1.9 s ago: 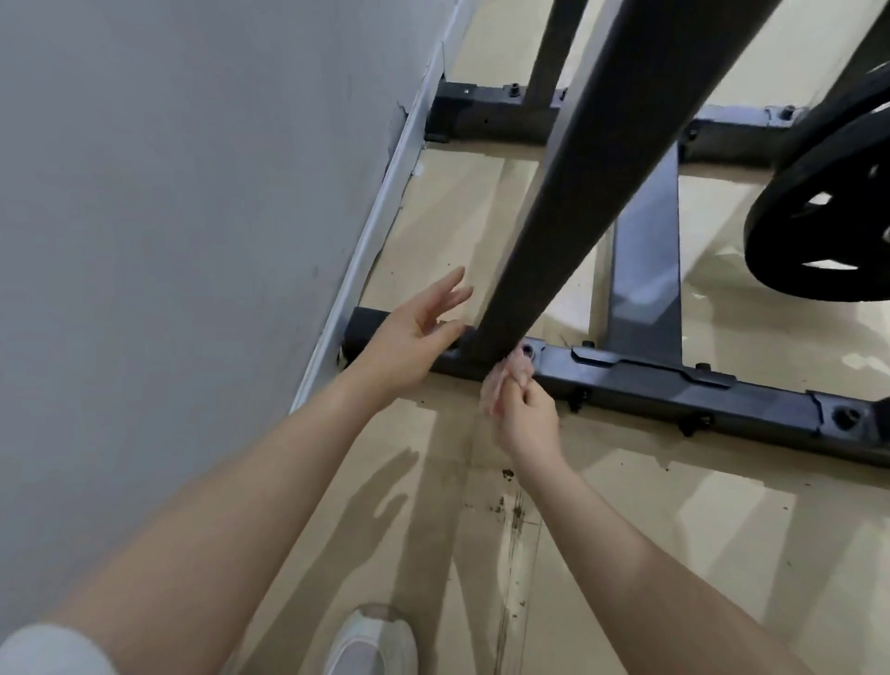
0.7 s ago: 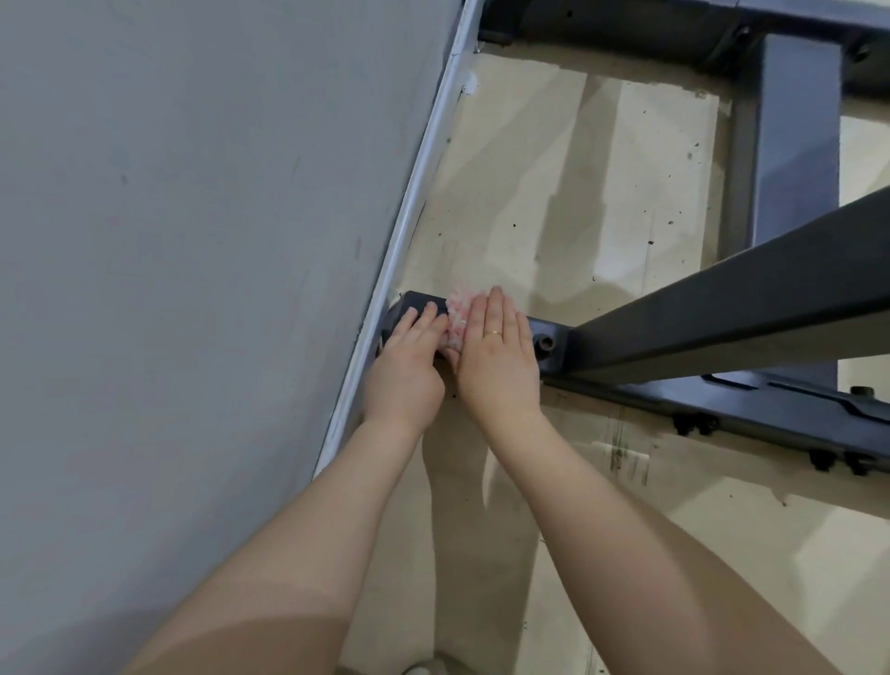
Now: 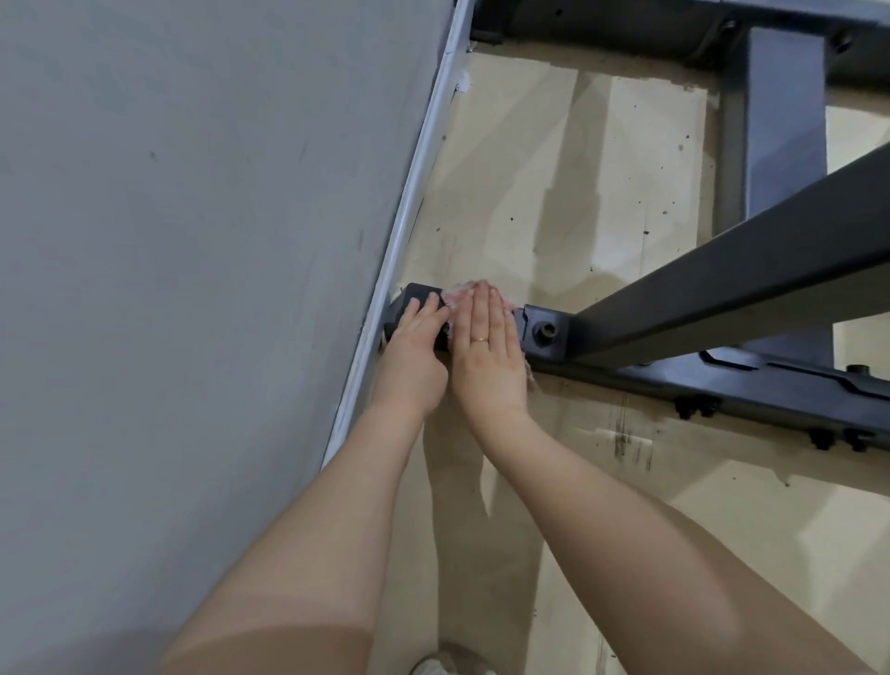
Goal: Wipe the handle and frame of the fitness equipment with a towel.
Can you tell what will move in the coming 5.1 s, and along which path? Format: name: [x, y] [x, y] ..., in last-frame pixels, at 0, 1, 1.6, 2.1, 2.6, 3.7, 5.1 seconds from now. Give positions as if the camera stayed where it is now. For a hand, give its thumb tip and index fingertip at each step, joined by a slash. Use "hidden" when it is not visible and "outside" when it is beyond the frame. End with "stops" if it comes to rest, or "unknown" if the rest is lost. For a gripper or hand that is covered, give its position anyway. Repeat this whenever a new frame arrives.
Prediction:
pink and white striped towel: [471, 306] [528, 318] [515, 311] [599, 433] [582, 384] [532, 378] [684, 351]
left hand: [416, 354]/[447, 292] [461, 370]/[481, 306] [459, 370]/[483, 305] [477, 383]/[501, 309] [477, 389]/[510, 324] [462, 388]/[499, 323] [630, 368]/[605, 304]
right hand: [468, 343]/[469, 300] [511, 381]/[511, 337] [521, 316]/[522, 282] [618, 394]/[620, 393] [550, 368]/[573, 363] [554, 420]/[516, 391] [674, 387]/[652, 334]

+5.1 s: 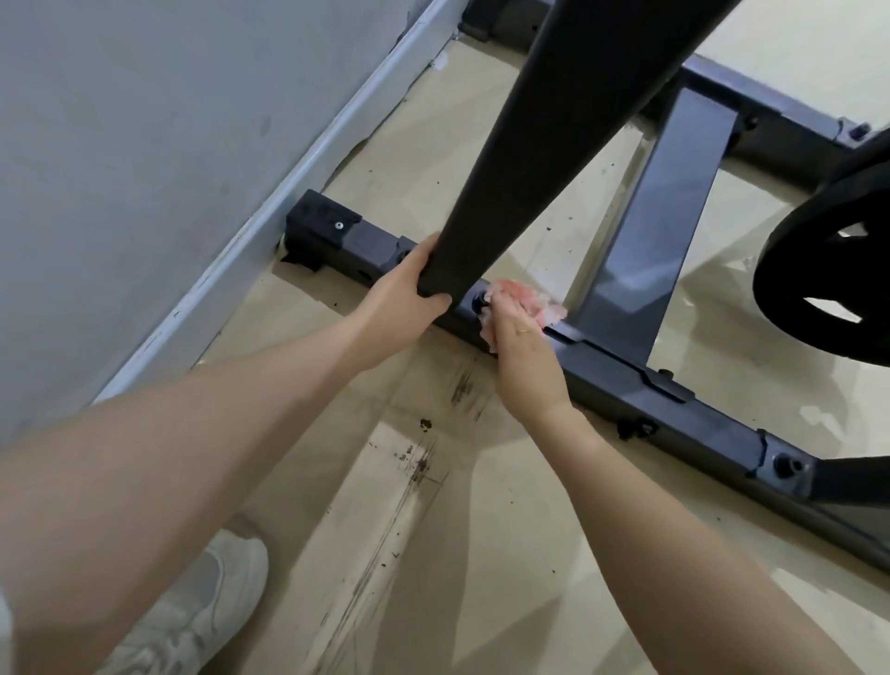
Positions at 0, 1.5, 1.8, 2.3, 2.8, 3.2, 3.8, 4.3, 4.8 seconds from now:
pink and white striped towel: [519, 309] [567, 341] [588, 353] [525, 297] [494, 294] [586, 358] [575, 353] [597, 378] [668, 420]
left hand: [451, 292]/[449, 236] [477, 373]/[508, 310] [480, 373]/[510, 312] [450, 355]/[493, 316] [452, 355]/[495, 307] [460, 362]/[505, 306] [508, 382]/[550, 333] [512, 391]/[549, 332] [514, 401]/[550, 330]
right hand: [503, 339]/[497, 287] [566, 373]/[562, 324] [581, 382]/[584, 333] [524, 310]/[531, 281] [504, 317]/[510, 292] [602, 382]/[608, 340] [564, 387]/[569, 345] [590, 416]/[604, 370] [642, 453]/[666, 405]

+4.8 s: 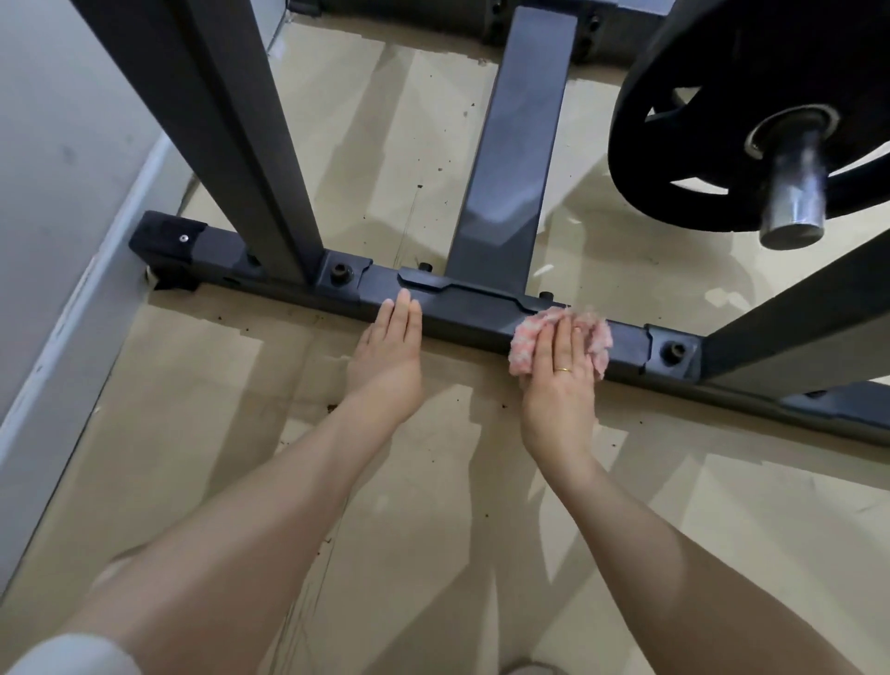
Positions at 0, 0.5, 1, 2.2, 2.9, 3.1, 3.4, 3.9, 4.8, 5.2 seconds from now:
pink and white striped towel: [559, 340] [564, 330] [600, 351] [597, 335] [613, 340] [616, 336] [608, 340] [590, 338] [592, 354] [661, 426]
left hand: [396, 362]/[412, 284] [394, 348]/[410, 298] [469, 336]/[513, 284] [480, 319]/[523, 275] [475, 326]/[523, 276] [473, 327]/[523, 276] [481, 320]/[522, 274] [480, 322]/[519, 277] [483, 348]/[513, 290] [557, 380]/[606, 325]
right hand: [544, 379]/[553, 326] [517, 316]/[507, 291] [545, 391]/[572, 358] [517, 328]/[574, 281] [569, 354]/[577, 319] [621, 371]/[623, 333] [580, 352]/[583, 309] [584, 397]/[566, 354] [606, 381]/[636, 331] [725, 421]/[706, 425]

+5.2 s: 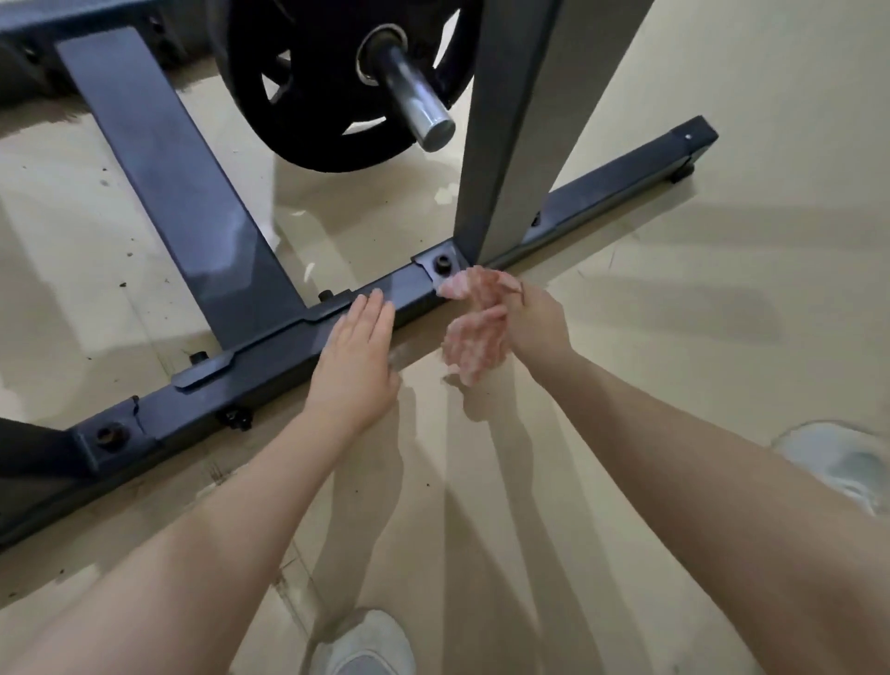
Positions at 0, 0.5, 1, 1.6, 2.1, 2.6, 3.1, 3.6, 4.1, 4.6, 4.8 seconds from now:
pink and white striped towel: [477, 322] [568, 250] [564, 199] [557, 211] [558, 205] [570, 203] [559, 211] [557, 216] [550, 220] [519, 200] [525, 192]
left hand: [388, 354]/[385, 286] [491, 254]/[446, 223] [503, 275]/[454, 275] [499, 312]/[461, 274] [535, 284]/[518, 267] [534, 281]/[515, 263] [526, 280]/[527, 234] [531, 319]/[517, 266] [569, 257]/[522, 227] stops
right hand: [505, 287]/[500, 296] [603, 190]/[579, 206] [519, 207]/[495, 224] [567, 227]/[530, 216] [551, 231]/[537, 188] [558, 230]/[545, 195] [558, 243]/[534, 216] [539, 224]/[509, 188] [564, 221]/[531, 198] [534, 198]/[500, 207] [539, 200]/[508, 205]

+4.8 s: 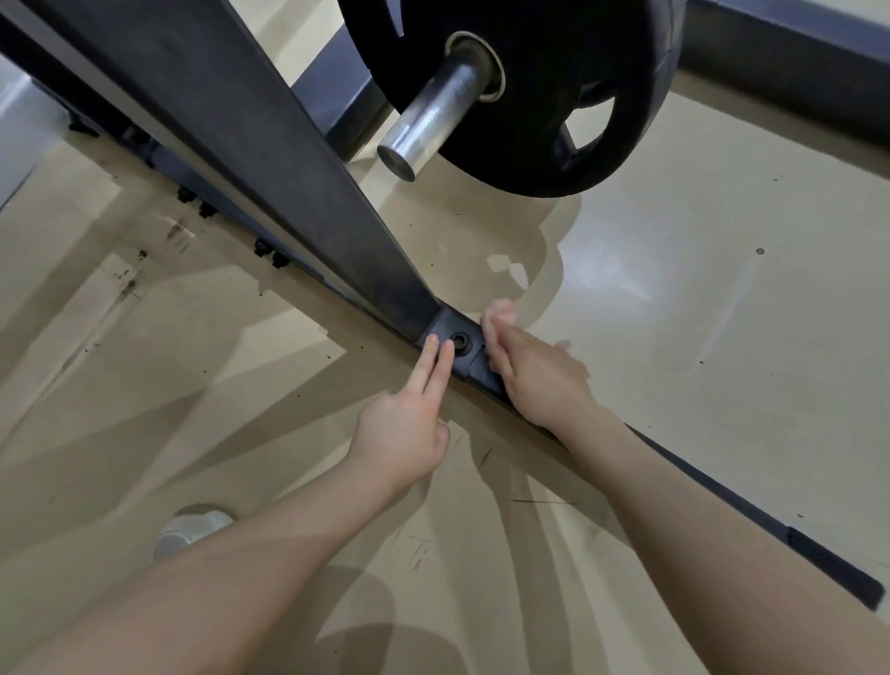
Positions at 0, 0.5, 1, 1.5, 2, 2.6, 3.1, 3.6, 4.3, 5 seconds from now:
pink and white striped towel: [501, 324] [558, 372] [560, 375] [532, 375] [484, 416] [483, 441] [489, 435] [486, 426] [488, 456] [528, 412]
left hand: [438, 416]/[445, 338] [443, 418]/[444, 337] [423, 412]/[440, 343] [407, 400]/[439, 342] [414, 407]/[441, 346] [469, 438]/[473, 416] [470, 435]/[426, 432] [496, 385]/[512, 387] [467, 412]/[474, 412] [404, 397]/[450, 377]
right hand: [488, 341]/[481, 315] [488, 349]/[489, 324] [500, 385]/[502, 330] [521, 431]/[496, 418] [493, 411]/[484, 412] [504, 385]/[495, 412] [546, 404]/[579, 428] [560, 420]/[555, 426] [464, 451]/[467, 444] [532, 409]/[518, 400]

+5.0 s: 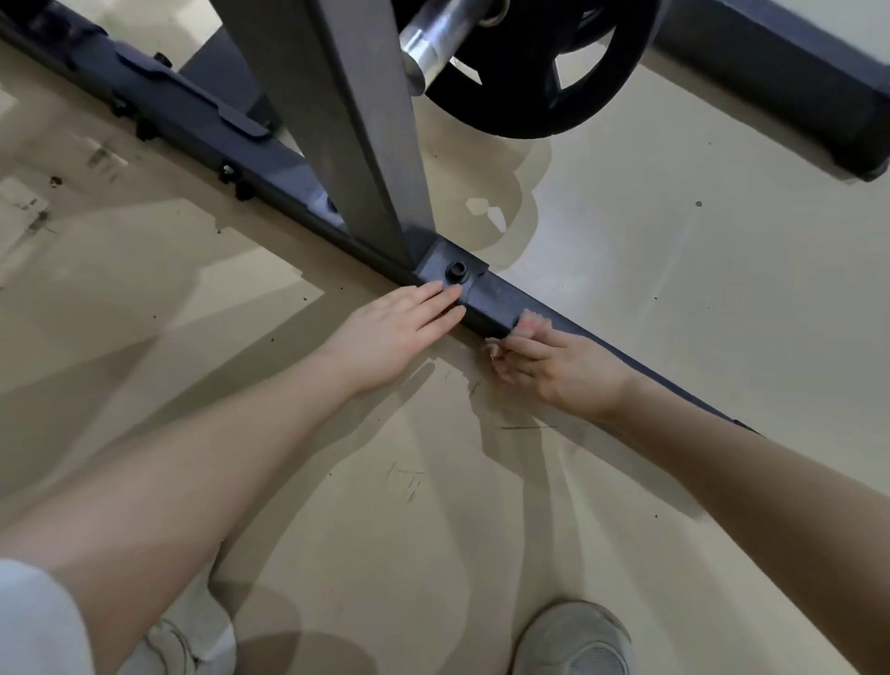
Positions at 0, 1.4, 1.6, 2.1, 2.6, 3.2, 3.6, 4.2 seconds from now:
pink and white striped towel: [517, 342] [513, 315] [491, 301] [555, 340] [581, 358] [620, 388] [591, 357] [613, 351]
left hand: [406, 325]/[445, 309] [441, 348]/[456, 307] [433, 345]/[457, 312] [414, 369]/[454, 310] [434, 367]/[480, 309] [513, 384]/[564, 321] [563, 370]/[566, 318] [537, 377]/[567, 321]
right hand: [522, 340]/[506, 333] [483, 333]/[537, 285] [483, 323]/[507, 270] [560, 314]/[573, 337] [586, 348]/[595, 346] [617, 398]/[635, 362] [586, 381]/[599, 344] [612, 356]/[619, 346]

